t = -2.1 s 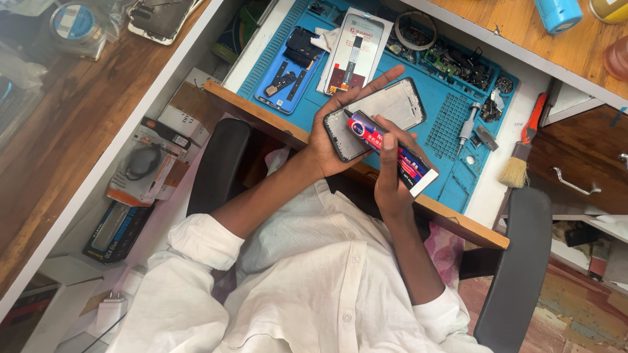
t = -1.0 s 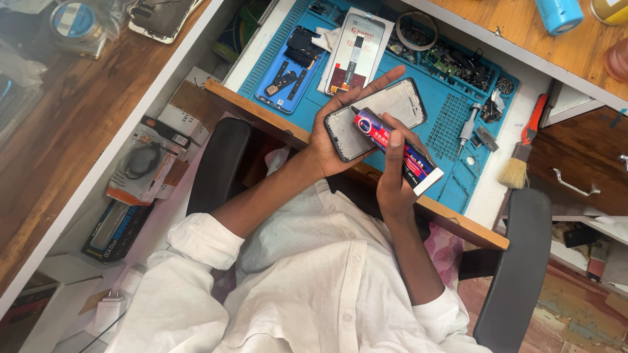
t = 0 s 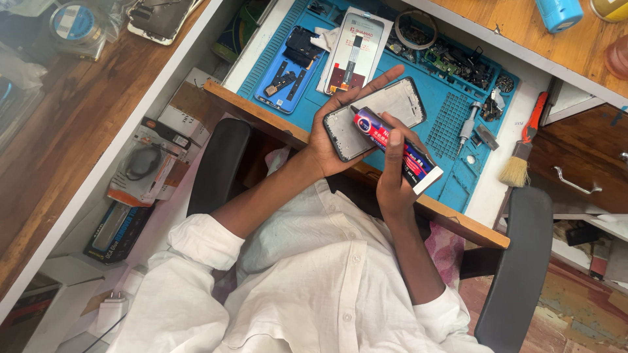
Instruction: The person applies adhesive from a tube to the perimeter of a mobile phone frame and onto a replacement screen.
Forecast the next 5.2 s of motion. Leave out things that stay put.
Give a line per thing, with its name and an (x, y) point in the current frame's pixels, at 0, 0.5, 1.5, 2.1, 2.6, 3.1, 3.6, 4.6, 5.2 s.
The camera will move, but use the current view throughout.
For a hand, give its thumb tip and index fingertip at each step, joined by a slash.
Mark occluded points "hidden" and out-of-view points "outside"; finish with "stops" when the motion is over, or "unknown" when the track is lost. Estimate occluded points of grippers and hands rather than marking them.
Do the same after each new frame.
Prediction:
red and blue adhesive tube: (395, 148) (396, 148) (399, 147) (398, 147) (400, 147) (402, 146) (404, 145) (406, 144) (409, 143)
right hand: (394, 135)/(387, 119) (396, 134)/(388, 119) (398, 134)/(390, 118) (400, 134)/(392, 117) (402, 134)/(395, 119) (401, 134)/(394, 119) (403, 133)/(398, 118) (405, 132)/(399, 118) (409, 131)/(404, 118)

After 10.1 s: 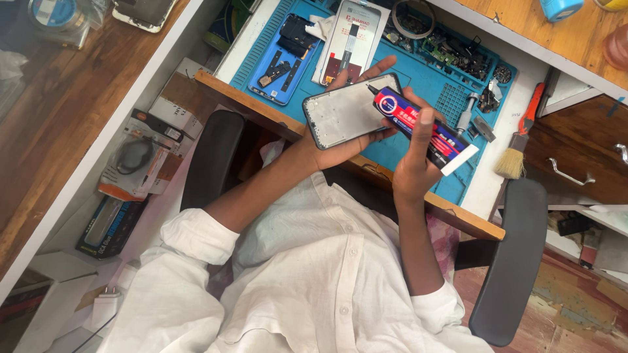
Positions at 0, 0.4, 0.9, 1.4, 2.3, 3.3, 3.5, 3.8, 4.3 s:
red and blue adhesive tube: (423, 127) (402, 126) (407, 127) (405, 128) (405, 129) (411, 129) stops
right hand: (425, 115)/(413, 99) (399, 116)/(394, 98) (404, 115)/(399, 101) (403, 117)/(398, 103) (404, 119)/(400, 105) (406, 117)/(403, 105) (406, 117)/(403, 104) (409, 116)/(408, 103) (409, 115)/(408, 102)

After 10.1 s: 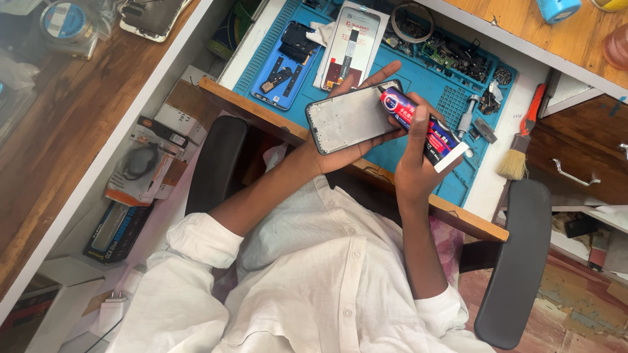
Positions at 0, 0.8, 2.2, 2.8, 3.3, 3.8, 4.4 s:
right hand: (418, 113)/(415, 100) (422, 112)/(418, 99) (426, 111)/(421, 99) (425, 112)/(420, 100) (428, 111)/(422, 99) stops

